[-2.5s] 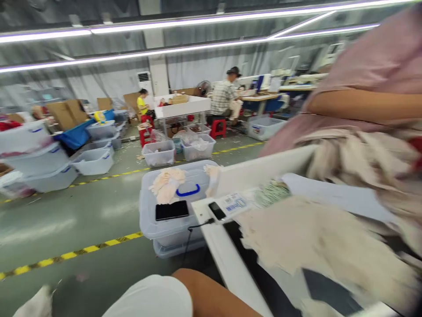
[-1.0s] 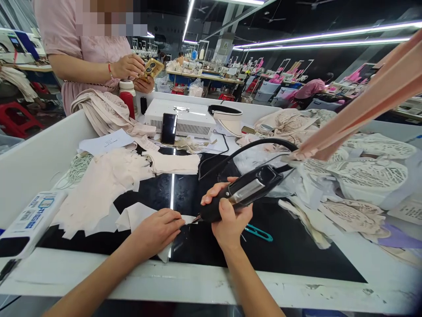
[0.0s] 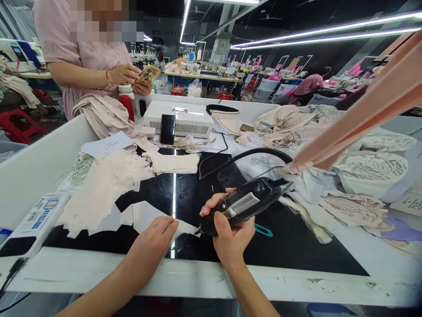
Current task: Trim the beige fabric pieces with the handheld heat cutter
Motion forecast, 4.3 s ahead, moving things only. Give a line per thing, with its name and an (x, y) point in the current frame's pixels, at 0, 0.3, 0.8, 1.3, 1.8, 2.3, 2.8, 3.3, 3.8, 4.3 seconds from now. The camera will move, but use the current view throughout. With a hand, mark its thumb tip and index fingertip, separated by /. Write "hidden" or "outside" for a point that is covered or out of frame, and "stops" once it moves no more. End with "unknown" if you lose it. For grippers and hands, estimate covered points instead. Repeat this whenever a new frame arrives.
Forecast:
black handheld heat cutter: (240, 205) (241, 210) (239, 201) (219, 191) (214, 184) (205, 182) (230, 188) (252, 211) (243, 213) (243, 213)
beige fabric piece: (157, 222) (155, 220) (157, 219) (158, 219) (158, 219) (159, 218) (163, 224) (165, 226) (161, 229) (159, 225)
left hand: (160, 232)/(178, 224) (169, 232)/(179, 224) (185, 258)/(186, 229) (185, 259)/(187, 229) (186, 261)/(187, 230) (187, 260)/(187, 229) (148, 229)/(168, 225) (163, 238)/(169, 229) (189, 253)/(194, 249) (179, 244)/(188, 239)
right hand: (214, 208)/(228, 193) (214, 213)/(228, 196) (213, 204)/(226, 189) (199, 193)/(210, 181) (196, 186)/(206, 178) (189, 185)/(196, 180) (208, 191)/(218, 177) (228, 219)/(235, 197) (220, 216)/(229, 198) (218, 219)/(228, 199)

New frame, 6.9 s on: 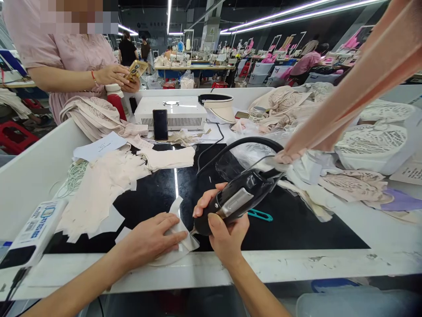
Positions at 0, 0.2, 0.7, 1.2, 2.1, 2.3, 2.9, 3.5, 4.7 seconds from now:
black handheld heat cutter: (233, 202) (231, 200) (222, 192) (215, 188) (219, 189) (220, 187) (223, 189) (220, 184) (209, 172)
beige fabric piece: (170, 240) (170, 239) (171, 239) (172, 238) (169, 239) (170, 225) (169, 242) (170, 242) (173, 242)
left hand: (177, 240)/(185, 234) (178, 241)/(185, 234) (178, 242)/(185, 234) (178, 242)/(185, 234) (164, 216)/(180, 217) (170, 218)/(183, 217) (163, 219)/(179, 222) (164, 219)/(179, 222) (166, 220)/(182, 224)
right hand: (208, 211)/(219, 190) (208, 208)/(217, 188) (202, 198)/(212, 181) (197, 193)/(208, 179) (196, 196)/(208, 182) (199, 193)/(208, 180) (195, 195)/(203, 184) (193, 189)/(201, 180) (187, 178)/(195, 171)

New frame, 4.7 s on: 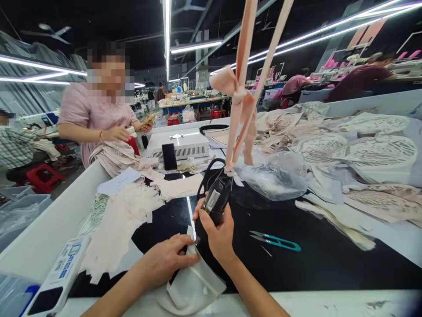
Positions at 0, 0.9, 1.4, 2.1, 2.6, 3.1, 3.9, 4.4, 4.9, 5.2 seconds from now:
black handheld heat cutter: (215, 201) (249, 185) stops
beige fabric piece: (193, 284) (184, 286) (188, 282) (188, 280) (186, 286) (187, 291) stops
teal thread snips: (276, 241) (276, 241) (284, 243) (262, 280) (239, 284) (227, 289) (221, 285) (223, 288) stops
left hand: (183, 255)/(200, 259) (195, 258)/(195, 261) (202, 262)/(198, 270) (210, 266)/(200, 267) (213, 275)/(209, 281) (213, 286)/(213, 295) (208, 283)/(206, 294) stops
right hand: (197, 207)/(204, 200) (268, 232)/(262, 219) (285, 243)/(288, 250) (257, 283)/(243, 280) (241, 286)/(219, 267) (229, 286)/(217, 293) (225, 283)/(214, 287) (225, 282)/(215, 293) stops

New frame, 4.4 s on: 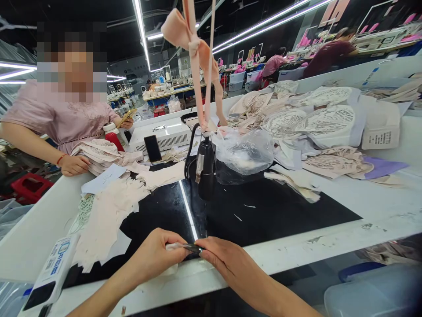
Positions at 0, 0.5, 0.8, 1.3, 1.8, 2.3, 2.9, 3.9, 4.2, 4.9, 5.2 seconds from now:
teal thread snips: (194, 249) (195, 249) (195, 249) (195, 249) (195, 250) (194, 249) (195, 250) (193, 250) (193, 250) (196, 247) (224, 222)
left hand: (185, 251)/(187, 261) (186, 251)/(185, 262) (187, 250)/(186, 262) (187, 251)/(188, 263) (186, 252)/(185, 264) (189, 252)/(183, 265) (188, 251)/(180, 262) (186, 253)/(179, 260) (186, 253)/(179, 261) (192, 253)/(189, 265) (192, 243)/(193, 249)
right hand: (199, 246)/(194, 257) (199, 247)/(193, 258) (200, 246)/(194, 257) (199, 247)/(190, 250) (198, 248)/(193, 257) (197, 247)/(192, 255) (199, 248)/(191, 251) (197, 249)/(189, 252) (196, 249)/(189, 253) (201, 246)/(192, 245) (227, 226)/(221, 218)

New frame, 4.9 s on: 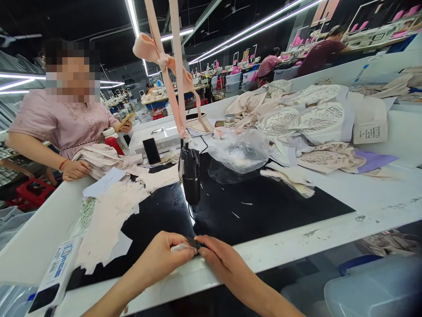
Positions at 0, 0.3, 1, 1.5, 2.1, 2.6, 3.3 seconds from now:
beige fabric piece: (177, 255) (171, 262) (167, 252) (166, 249) (151, 206) (162, 180) (163, 181)
teal thread snips: (194, 244) (222, 220) (234, 212) (234, 212) (234, 212) hidden hidden
left hand: (192, 251)/(189, 262) (191, 241)/(193, 247) (176, 223)/(178, 231) (157, 222)/(160, 233) (135, 190)/(138, 196) (151, 181)/(154, 182) (151, 184)/(155, 185)
right hand: (200, 243)/(192, 243) (225, 224)/(220, 217) (174, 245)/(175, 246) (159, 239)/(170, 245) (170, 204)/(171, 212) (176, 171)/(169, 167) (179, 174)/(172, 170)

